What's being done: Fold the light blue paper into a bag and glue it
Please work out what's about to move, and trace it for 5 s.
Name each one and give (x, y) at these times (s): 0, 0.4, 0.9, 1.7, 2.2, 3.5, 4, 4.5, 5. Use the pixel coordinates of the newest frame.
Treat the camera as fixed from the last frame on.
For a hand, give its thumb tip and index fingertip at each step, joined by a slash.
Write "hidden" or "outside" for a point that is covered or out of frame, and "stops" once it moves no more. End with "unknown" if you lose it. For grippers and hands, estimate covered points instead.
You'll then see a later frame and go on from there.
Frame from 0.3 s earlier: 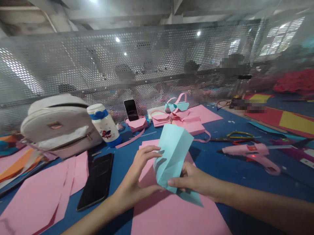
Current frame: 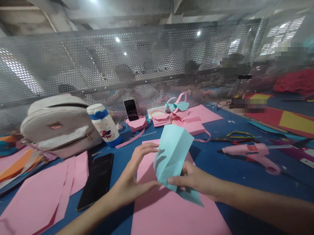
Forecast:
light blue folded paper: (173, 157) (173, 157) (172, 157) (173, 157) (173, 157) (173, 156) (172, 156) (176, 151) (174, 153)
left hand: (163, 181)/(160, 152) (163, 184)/(163, 154) (165, 183)/(163, 151) (158, 180)/(165, 182) (155, 175)/(160, 178) (156, 173)/(162, 181) (155, 169)/(159, 177) (152, 166)/(153, 174) (158, 173)/(163, 178)
right hand: (166, 181)/(164, 180) (166, 183)/(164, 183) (166, 183)/(165, 184) (166, 182)/(166, 182) (166, 181)/(163, 179) (167, 176)/(165, 179) (167, 177)/(166, 180) (166, 173)/(166, 176) (166, 173)/(170, 180)

